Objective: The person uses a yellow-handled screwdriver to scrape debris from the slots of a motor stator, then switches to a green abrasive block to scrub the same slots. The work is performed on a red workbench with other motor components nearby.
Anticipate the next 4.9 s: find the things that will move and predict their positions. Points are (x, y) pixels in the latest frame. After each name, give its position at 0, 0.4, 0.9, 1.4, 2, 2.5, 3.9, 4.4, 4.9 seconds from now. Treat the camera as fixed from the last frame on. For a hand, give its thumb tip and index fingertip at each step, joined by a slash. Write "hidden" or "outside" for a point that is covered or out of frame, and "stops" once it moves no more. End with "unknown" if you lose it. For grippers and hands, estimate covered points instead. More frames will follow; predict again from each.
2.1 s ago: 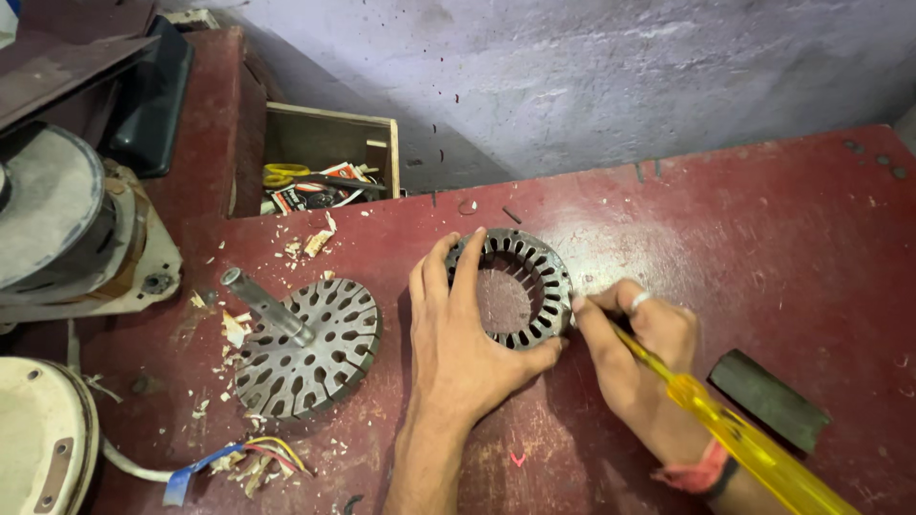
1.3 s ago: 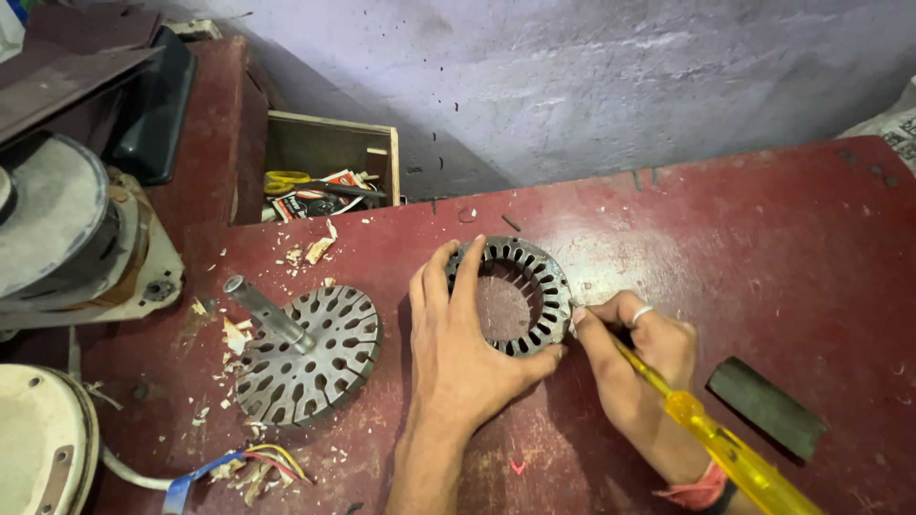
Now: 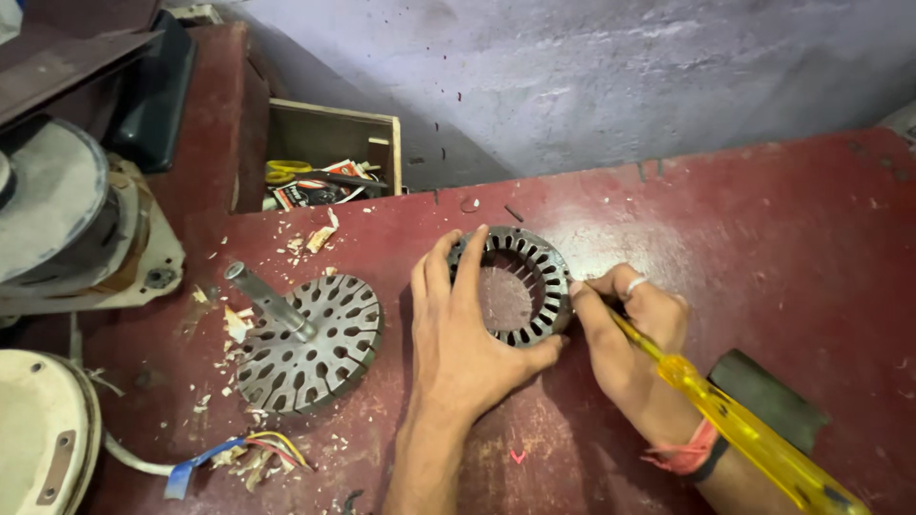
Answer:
yellow-handled screwdriver: (684, 376) (688, 406) (678, 390) (675, 382) (672, 381) (727, 389) (689, 407) (645, 397) (658, 403)
right hand: (583, 294)/(587, 308) (586, 293)/(589, 305) (581, 295)/(586, 306) (581, 295)/(583, 305) (578, 292)/(581, 304) (617, 274)/(622, 276) (586, 296)/(593, 306) (576, 304)/(590, 313) (577, 303)/(587, 307)

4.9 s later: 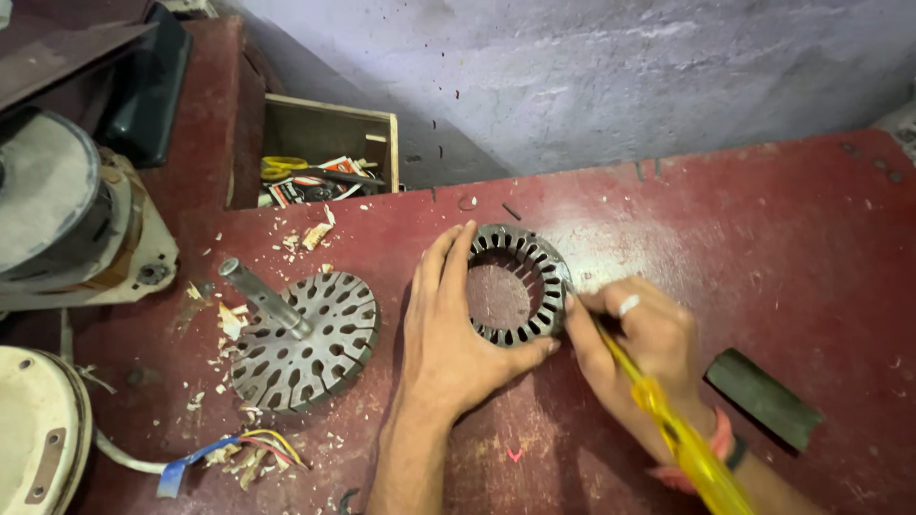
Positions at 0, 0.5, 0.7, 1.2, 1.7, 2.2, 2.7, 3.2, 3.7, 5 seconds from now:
yellow-handled screwdriver: (654, 402) (663, 406) (673, 374) (674, 390) (683, 401) (673, 401) (674, 385) (643, 390) (655, 389) (633, 376)

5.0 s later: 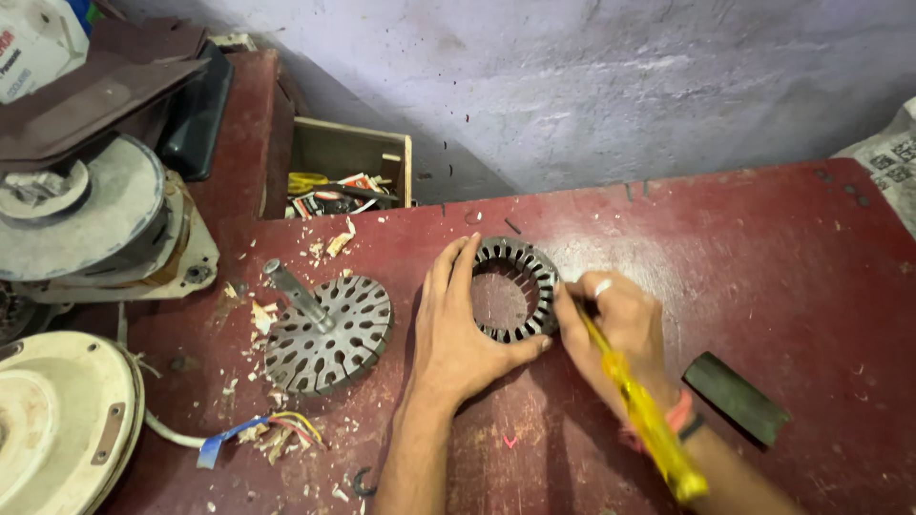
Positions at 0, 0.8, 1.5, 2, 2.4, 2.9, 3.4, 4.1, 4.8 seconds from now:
yellow-handled screwdriver: (621, 373) (628, 371) (647, 385) (646, 392) (644, 390) (672, 377) (683, 364) (680, 364) (673, 376)

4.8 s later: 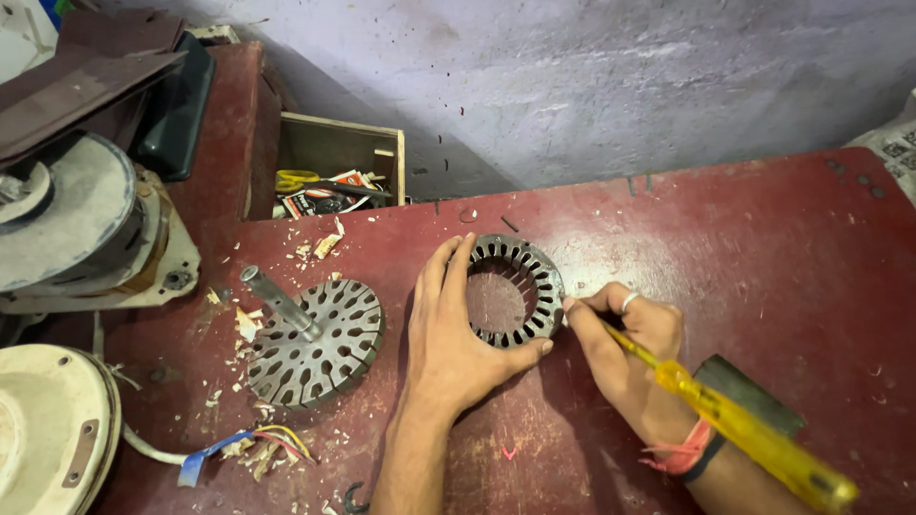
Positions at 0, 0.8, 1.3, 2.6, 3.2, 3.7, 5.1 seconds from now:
yellow-handled screwdriver: (678, 381) (657, 372) (685, 412) hidden (720, 205) (614, 146) (633, 143)
right hand: (576, 298)/(578, 305) (567, 288)/(572, 299) (560, 300)/(572, 312) (588, 359)/(596, 338) (600, 236)/(577, 245) (567, 227)/(565, 228) (556, 236)/(566, 233)

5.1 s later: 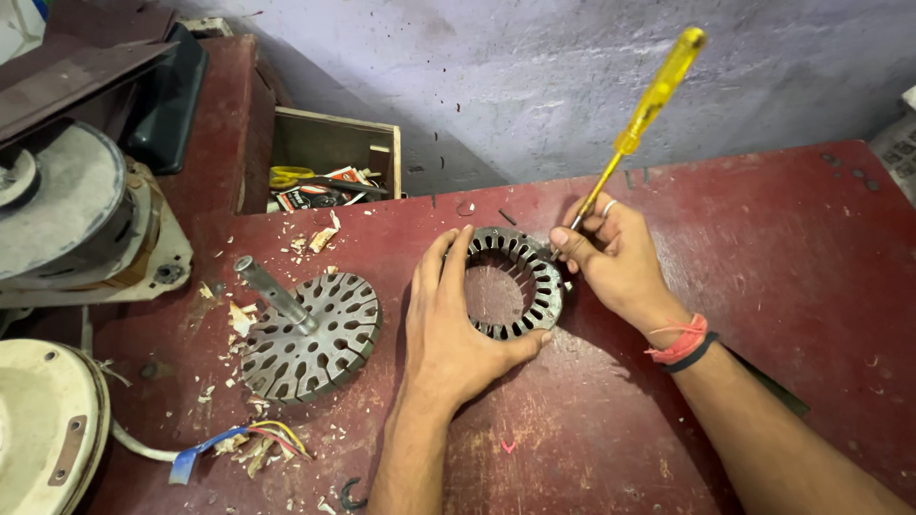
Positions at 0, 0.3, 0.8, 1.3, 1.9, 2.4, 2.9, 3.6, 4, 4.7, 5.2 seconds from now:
yellow-handled screwdriver: (630, 139) (602, 136) (581, 130) (589, 131) (598, 135) (594, 144) (583, 137) (606, 131) (608, 146) (602, 137) (619, 147)
right hand: (553, 233)/(563, 230) (550, 232)/(560, 230) (551, 235)/(550, 238) (551, 236)/(549, 237) (553, 239)/(553, 243) (552, 242)/(554, 241) (549, 241)/(548, 242) (557, 239)/(555, 243) stops

